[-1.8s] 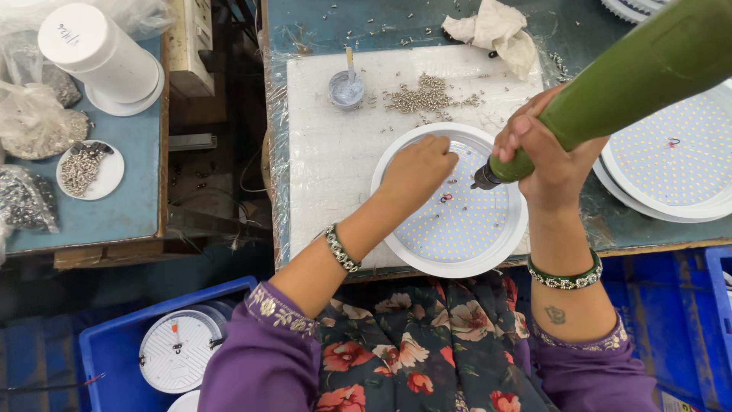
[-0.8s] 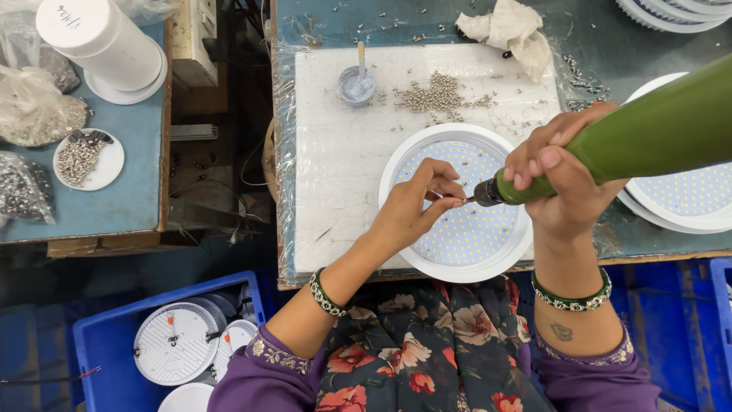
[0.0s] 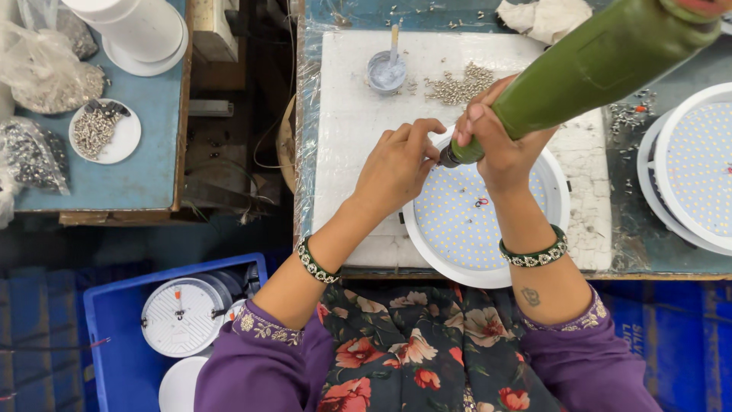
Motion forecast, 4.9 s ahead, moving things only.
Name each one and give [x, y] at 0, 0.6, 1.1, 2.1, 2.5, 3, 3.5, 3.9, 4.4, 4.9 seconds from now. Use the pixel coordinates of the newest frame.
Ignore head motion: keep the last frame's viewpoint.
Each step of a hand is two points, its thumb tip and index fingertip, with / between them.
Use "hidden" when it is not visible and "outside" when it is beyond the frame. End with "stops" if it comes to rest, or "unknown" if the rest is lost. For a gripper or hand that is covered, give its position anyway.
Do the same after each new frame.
green electric screwdriver: [578, 71] [559, 73] [555, 80] [717, 184] [702, 160] [664, 207] [626, 221] [610, 227] [606, 220] [601, 214]
left hand: [430, 163]/[441, 130] [433, 172]/[442, 141] [433, 162]/[424, 165] [474, 180]/[473, 171] [473, 162]/[470, 158] [472, 224]/[472, 188] [457, 231]/[461, 193] [447, 234]/[459, 206] [444, 259]/[462, 212] [456, 242]/[465, 199]
right hand: [476, 105]/[491, 107] [466, 110]/[476, 114] [465, 115]/[476, 119] [629, 188]/[644, 192] [577, 188]/[594, 181] [589, 202]/[598, 196] [516, 214]/[539, 207] [496, 222]/[518, 213] [487, 219]/[508, 212] [488, 216]/[509, 211]

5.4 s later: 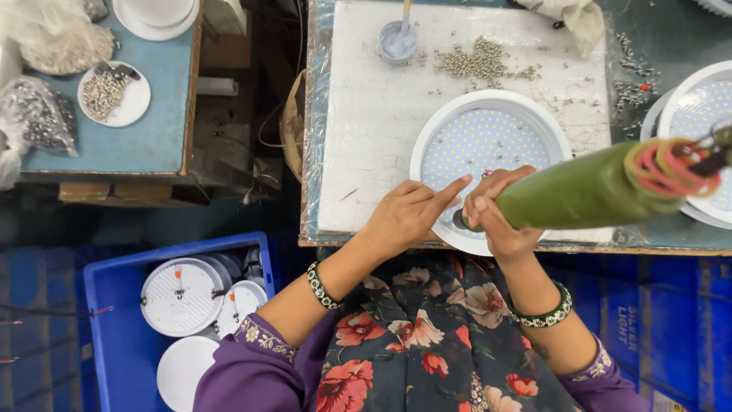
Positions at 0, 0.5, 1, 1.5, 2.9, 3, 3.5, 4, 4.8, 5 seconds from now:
green electric screwdriver: [583, 189] [707, 165] [709, 162] [723, 174] [678, 230] [677, 237] [652, 303] [667, 134] [651, 118] [643, 107]
round white LED light housing: [491, 173] [491, 173] [491, 173] [491, 173] [488, 181] [494, 178] [490, 183] [490, 188] stops
left hand: [455, 228]/[466, 177] [457, 196]/[457, 173] [465, 163]/[464, 153] [485, 164]/[487, 161] [435, 129]/[426, 134] [447, 130]/[437, 127] [448, 155]/[442, 154] [449, 149]/[439, 147] [443, 161]/[438, 147] [441, 166]/[434, 151]
right hand: [477, 196]/[495, 192] [629, 163]/[640, 175] [600, 167]/[613, 169] [602, 180]/[618, 180] [584, 205]/[605, 208] [582, 213]/[605, 215] [580, 274]/[602, 265] [608, 124]/[630, 118] [607, 112]/[620, 113] [601, 108]/[611, 107]

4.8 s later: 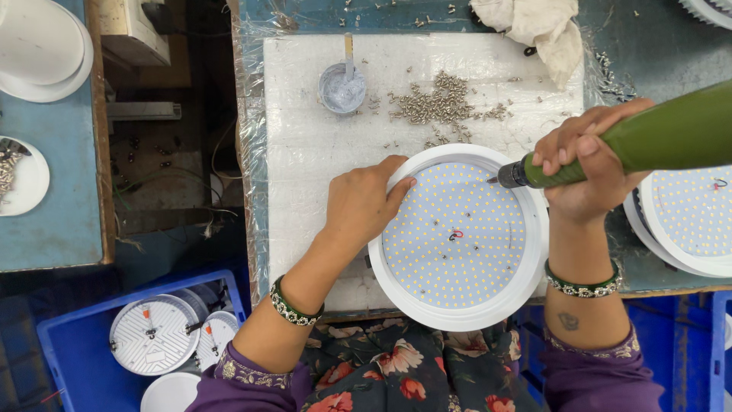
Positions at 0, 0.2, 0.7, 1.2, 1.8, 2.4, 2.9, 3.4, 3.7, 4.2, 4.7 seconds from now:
green electric screwdriver: [635, 142] [627, 128] [617, 174] [615, 185] [614, 204] [590, 243] [616, 255] [617, 272] [621, 263] [622, 287] [618, 310]
left hand: [413, 180]/[407, 163] [411, 186]/[403, 168] [412, 182]/[406, 172] [423, 163]/[412, 153] [422, 167]/[410, 157] [422, 185]/[416, 180] [423, 166]/[414, 156] [424, 164]/[413, 158] [423, 171]/[413, 165] [425, 173]/[415, 168] [428, 182]/[417, 177]
right hand: [587, 134]/[602, 133] [581, 128]/[592, 125] [526, 154]/[555, 153] [545, 177]/[562, 173] [569, 177]/[587, 182] [553, 211]/[578, 212] [581, 231]/[607, 225] [594, 253]/[609, 245] [609, 253]/[627, 238] [624, 285]/[635, 265] [645, 313]/[651, 289]

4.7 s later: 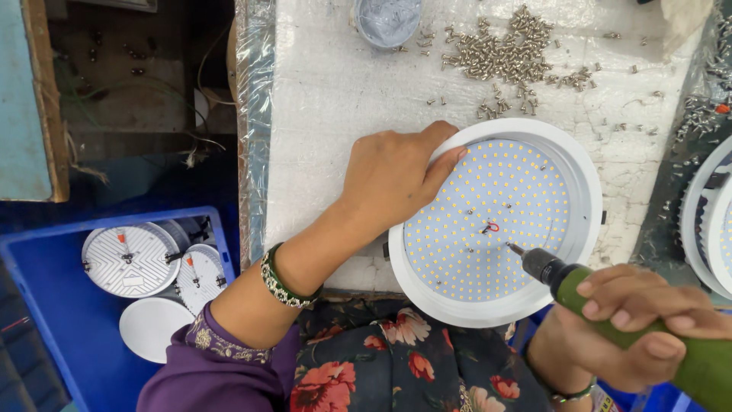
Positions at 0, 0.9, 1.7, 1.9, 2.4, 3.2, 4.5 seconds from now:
green electric screwdriver: [640, 326] [638, 320] [633, 311] [629, 312] [610, 333] outside [647, 267]
round white LED light housing: [495, 222] [498, 218] [506, 211] [506, 213] [505, 216] [502, 194] [502, 194]
left hand: [463, 151]/[449, 141] [467, 143]/[452, 136] [481, 134]/[466, 125] [484, 138]/[463, 133] [485, 145]/[464, 144] [473, 111]/[455, 106] [474, 112]/[455, 109]
right hand: [672, 336]/[685, 313] [669, 337]/[687, 311] [632, 310]/[653, 285] [638, 320]/[654, 298] [588, 324]/[605, 315] outside outside/[675, 251]

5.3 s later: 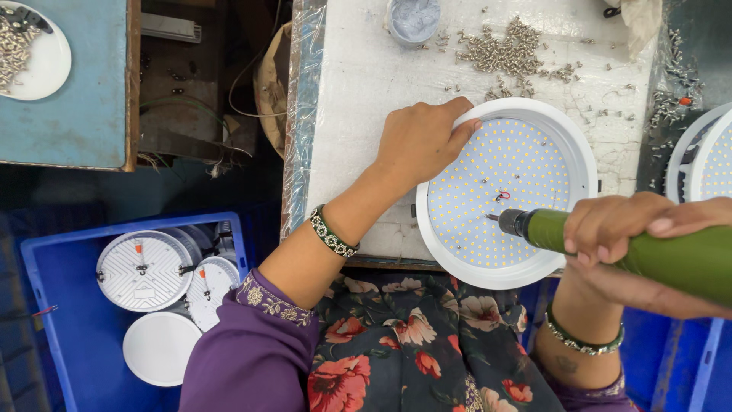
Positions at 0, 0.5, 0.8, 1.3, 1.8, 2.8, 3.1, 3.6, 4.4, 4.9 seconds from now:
green electric screwdriver: [635, 246] [628, 272] [623, 252] [610, 226] [612, 235] [608, 247] [605, 231] [598, 231] [579, 215] [573, 220]
round white LED light housing: [507, 193] [504, 196] [505, 191] [505, 178] [500, 176] [499, 175] [500, 174] [502, 172] [512, 166] [514, 168]
left hand: [477, 122]/[463, 120] [475, 126]/[460, 123] [475, 119]/[460, 116] [474, 108]/[463, 100] [468, 107]/[458, 97] [467, 105]/[457, 94] [468, 105]/[457, 96] [471, 102]/[459, 92] [478, 96]/[465, 85] [478, 97]/[472, 92]
right hand: [709, 280]/[648, 229] [725, 353]/[634, 240] [725, 336]/[607, 236] [694, 319]/[590, 206] [676, 321]/[600, 199] [655, 330]/[591, 205] [665, 314]/[583, 202] [672, 320]/[578, 208] [671, 299]/[605, 190] [671, 307]/[614, 192]

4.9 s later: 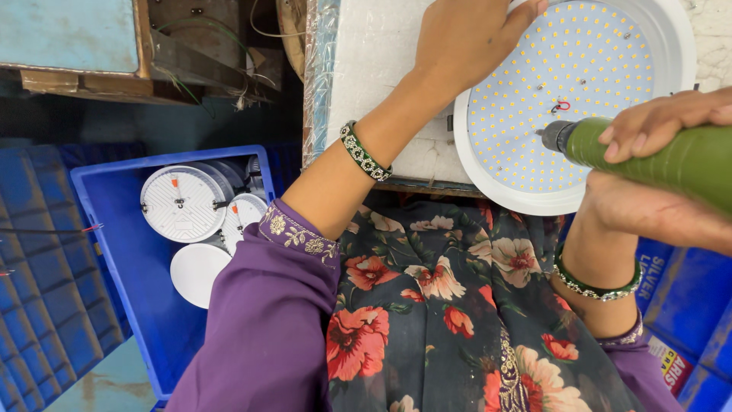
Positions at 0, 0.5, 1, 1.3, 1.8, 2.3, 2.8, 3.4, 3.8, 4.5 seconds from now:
green electric screwdriver: [646, 153] [637, 152] [643, 154] [661, 155] [673, 152] outside outside [721, 74] [689, 111] outside
round white LED light housing: [574, 96] [577, 95] [580, 93] [578, 99] [577, 100] [560, 93] [554, 108] [561, 111] [561, 124] [560, 113]
right hand: outside/[710, 116] outside/[653, 148] outside/[660, 148] outside/[692, 145] outside/[728, 117] outside outside outside [695, 86]/[728, 66] outside

